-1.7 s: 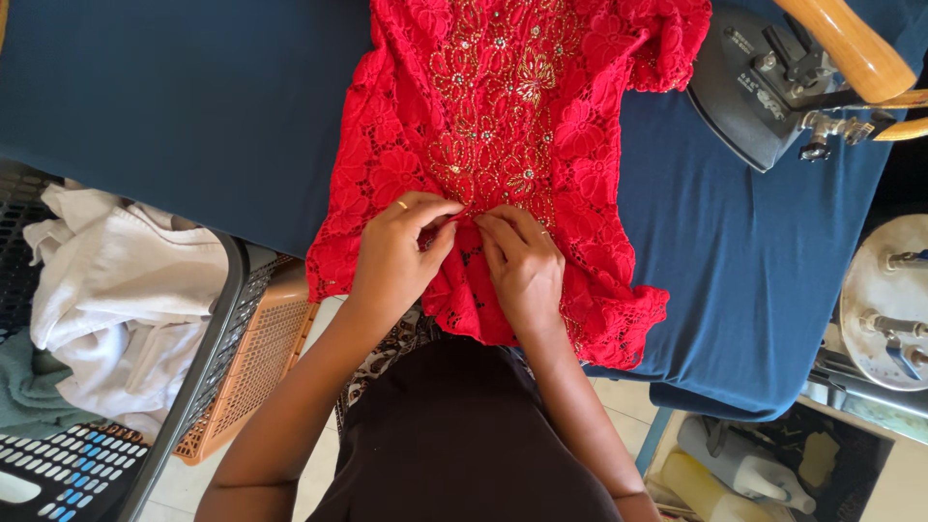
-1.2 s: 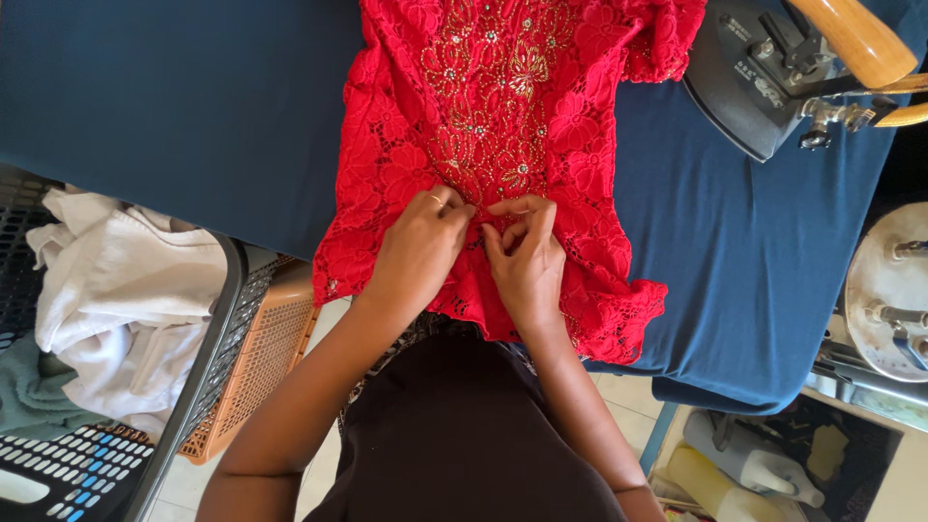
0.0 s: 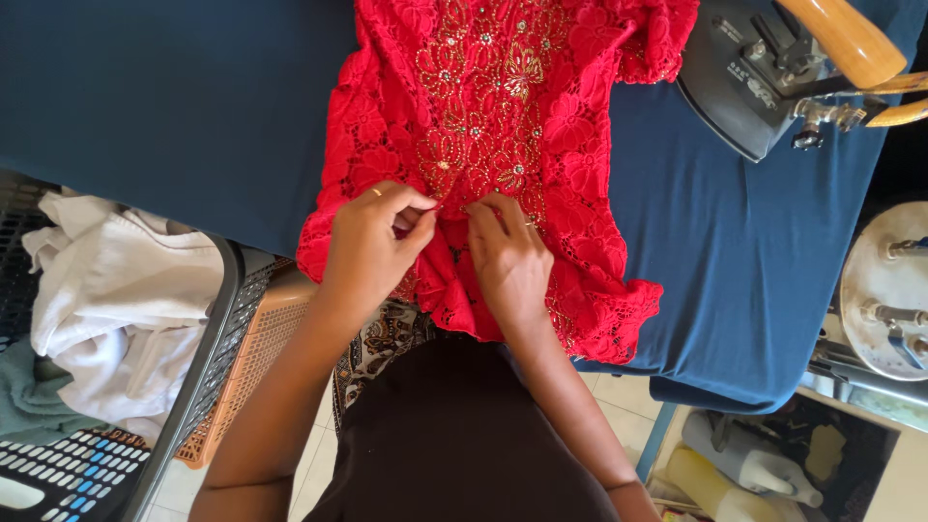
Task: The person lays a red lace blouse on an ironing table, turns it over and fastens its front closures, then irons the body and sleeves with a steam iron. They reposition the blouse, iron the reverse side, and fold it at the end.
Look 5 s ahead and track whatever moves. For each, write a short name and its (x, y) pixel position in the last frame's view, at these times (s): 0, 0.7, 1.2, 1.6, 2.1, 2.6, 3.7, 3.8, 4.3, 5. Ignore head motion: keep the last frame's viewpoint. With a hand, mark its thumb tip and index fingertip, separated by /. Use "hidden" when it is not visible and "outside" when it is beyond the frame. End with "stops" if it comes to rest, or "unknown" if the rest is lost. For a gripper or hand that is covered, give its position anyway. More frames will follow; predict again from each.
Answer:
red lace blouse: (478, 101) (481, 104) (481, 105) (482, 107) (482, 108) (479, 109) (466, 170) (464, 154) (468, 133) (466, 129)
steam iron with wooden handle: (766, 70) (766, 70) (766, 70) (766, 70) (766, 70) (766, 70) (766, 70) (766, 70) (770, 61) (776, 5)
left hand: (432, 215)/(429, 205) (446, 210)/(448, 199) (461, 214)/(464, 200) (458, 225)/(458, 217) (448, 235)/(453, 216) (419, 253)/(429, 211) (284, 325)/(283, 284) (288, 313)/(269, 269) (527, 213)/(528, 158) (512, 216)/(505, 189)
right hand: (473, 218)/(476, 206) (477, 220)/(481, 213) (481, 219)/(483, 211) (481, 220)/(484, 213) (477, 221)/(479, 214) (483, 244)/(498, 208) (634, 378)/(658, 311) (626, 348)/(634, 303) (756, 17)/(754, 6) outside

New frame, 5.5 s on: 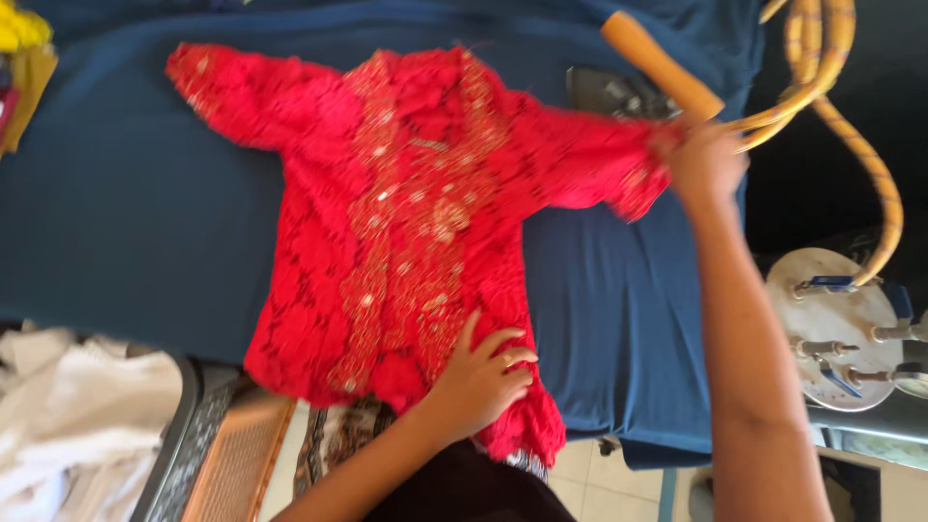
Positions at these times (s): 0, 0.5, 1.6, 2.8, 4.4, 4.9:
left hand: (529, 398)/(528, 378) (509, 322)/(518, 327) (316, 328)/(293, 310) (192, 247)/(210, 240) unknown
right hand: (653, 143)/(678, 135) (536, 324)/(566, 319) (387, 377)/(377, 320) (382, 323)/(387, 283) (362, 329)/(364, 283) (399, 354)/(404, 300)

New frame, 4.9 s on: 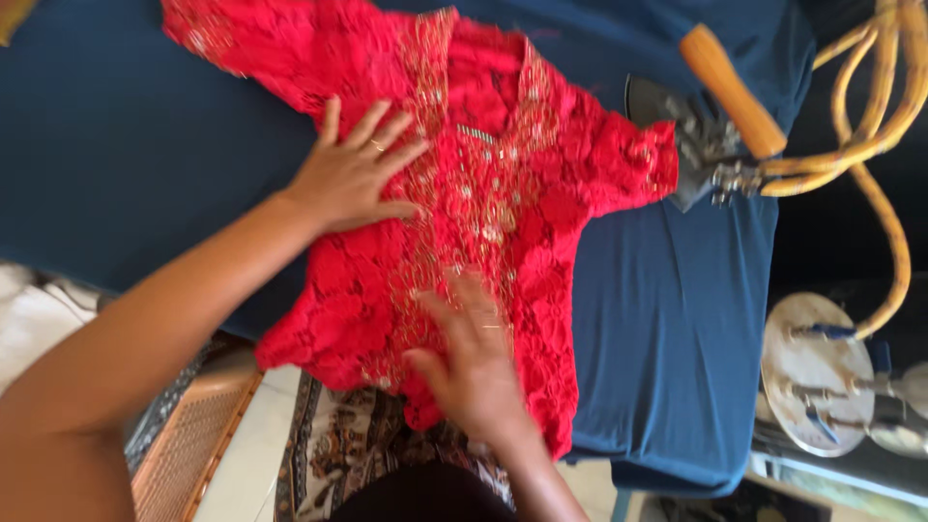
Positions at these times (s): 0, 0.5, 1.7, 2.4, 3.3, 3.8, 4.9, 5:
red lace blouse: (450, 225) (458, 236) (428, 228) (424, 221) stops
steam iron with wooden handle: (692, 138) (692, 138) (681, 128) (668, 129) (673, 140) (769, 270) (651, 337) (651, 337)
left hand: (420, 202)/(426, 123) (415, 302)/(433, 227) (585, 229)/(596, 177) (578, 234)/(592, 202) (575, 235)/(592, 202) (582, 222)/(606, 169) (586, 243)/(618, 212) (583, 250)/(612, 216)
right hand: (416, 353)/(430, 296) (544, 405)/(589, 359) (705, 153)/(741, 137) (712, 178)/(730, 163) (702, 122)/(725, 123) (812, 258)/(831, 240) (699, 168)/(704, 161) (693, 173)/(697, 164)

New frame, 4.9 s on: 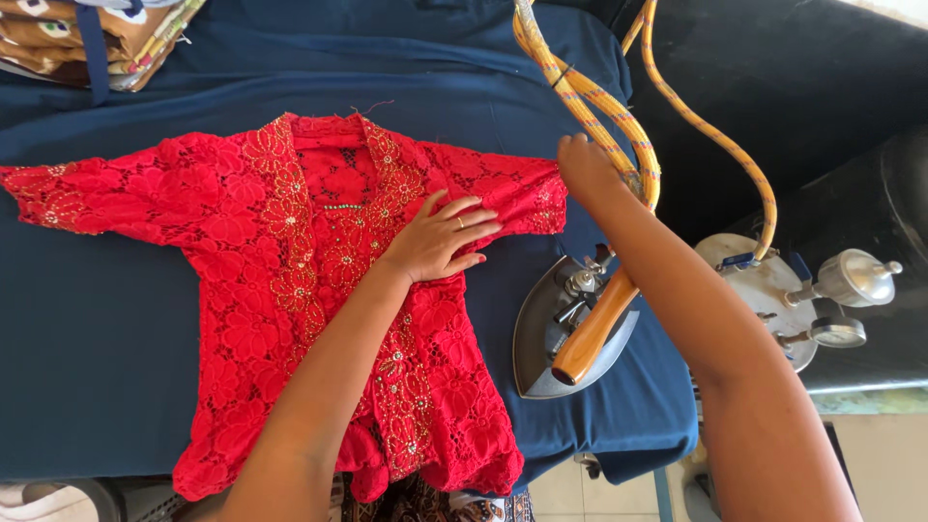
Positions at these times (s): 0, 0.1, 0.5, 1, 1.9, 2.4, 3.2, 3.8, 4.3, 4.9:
steam iron with wooden handle: (576, 322) (576, 322) (576, 322) (576, 322) (618, 320) (519, 207) (476, 182) (510, 227) (513, 235) (430, 250)
left hand: (486, 261)/(501, 223) (486, 268)/(500, 229) (485, 240)/(490, 189) (484, 255)/(496, 217) (267, 256)/(268, 224) (241, 240)/(237, 217) (256, 259)/(258, 227) (254, 267)/(264, 243) (251, 260)/(263, 237) (256, 256)/(264, 236)
right hand: (565, 160)/(567, 154) (562, 166)/(563, 157) (543, 237)/(537, 209) (553, 222)/(538, 220) (647, 291)/(637, 255) (524, 184)/(537, 168) (477, 143)/(505, 131) (512, 195)/(533, 177) (524, 210)/(518, 198) (436, 223)/(466, 206)

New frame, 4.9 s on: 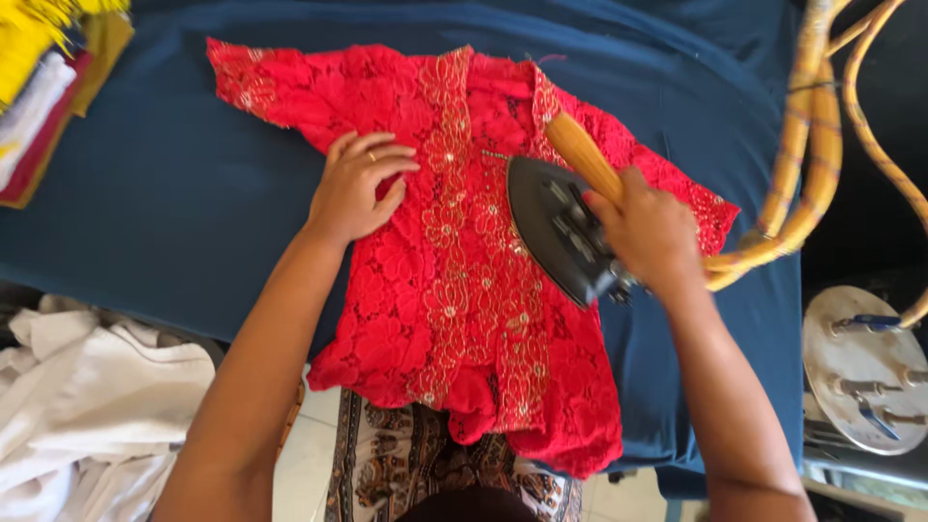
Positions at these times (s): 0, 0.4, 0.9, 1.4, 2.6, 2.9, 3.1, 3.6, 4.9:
red lace blouse: (471, 249) (470, 247) (474, 249) (473, 245) (470, 217) (488, 219) (493, 221) (491, 216) (483, 210)
steam iron with wooden handle: (566, 225) (553, 223) (524, 141) (508, 125) (443, 130) (444, 144) (445, 141) (445, 141) (356, 119)
left hand: (401, 185)/(413, 169) (403, 186)/(414, 169) (401, 188)/(411, 169) (401, 189)/(411, 169) (307, 135)/(284, 74) (313, 83)/(228, 51) (279, 47)/(259, 21) (221, 58)/(196, 33) (228, 138)/(193, 77)
right hand: (587, 200)/(620, 191) (577, 197)/(604, 185) (538, 90)/(570, 87) (527, 74)/(557, 71) (443, 77)/(482, 73) (441, 95)/(469, 80) (440, 92)/(469, 79) (439, 93)/(471, 80) (324, 64)/(351, 40)

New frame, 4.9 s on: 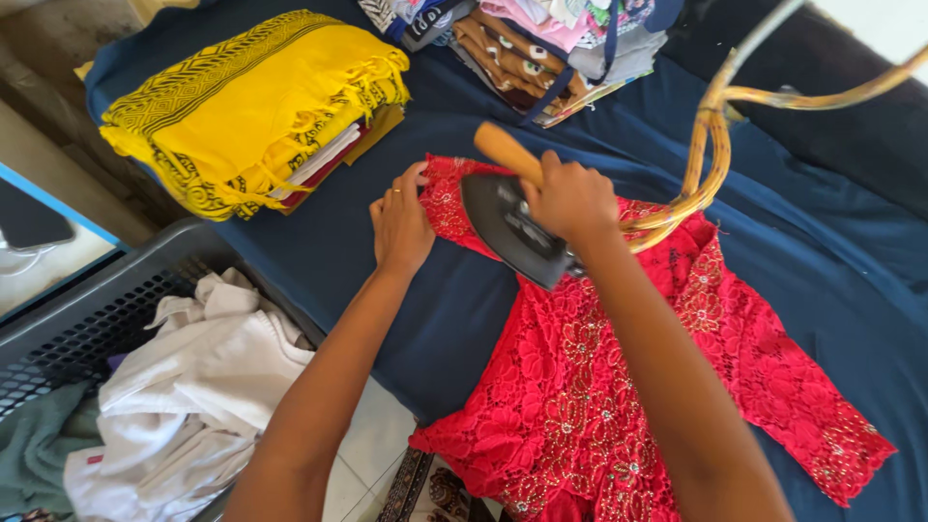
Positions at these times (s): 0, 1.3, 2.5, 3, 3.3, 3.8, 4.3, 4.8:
red lace blouse: (609, 348) (606, 373) (610, 382) (603, 384) (600, 381) (590, 379) (589, 374) (585, 366)
steam iron with wooden handle: (519, 228) (612, 375) (648, 515) (726, 466) (728, 475) outside outside outside
left hand: (420, 211)/(421, 164) (420, 203)/(436, 183) (453, 409)/(437, 385) (576, 382)/(578, 325) (566, 384)/(568, 326) (572, 379)/(568, 329) (714, 349)/(793, 310) (673, 287)/(674, 280)
right hand: (523, 185)/(550, 175) (635, 339)/(661, 323) (712, 512)/(700, 481) (777, 470)/(814, 462) (792, 489)/(792, 451) outside outside outside/(659, 512)

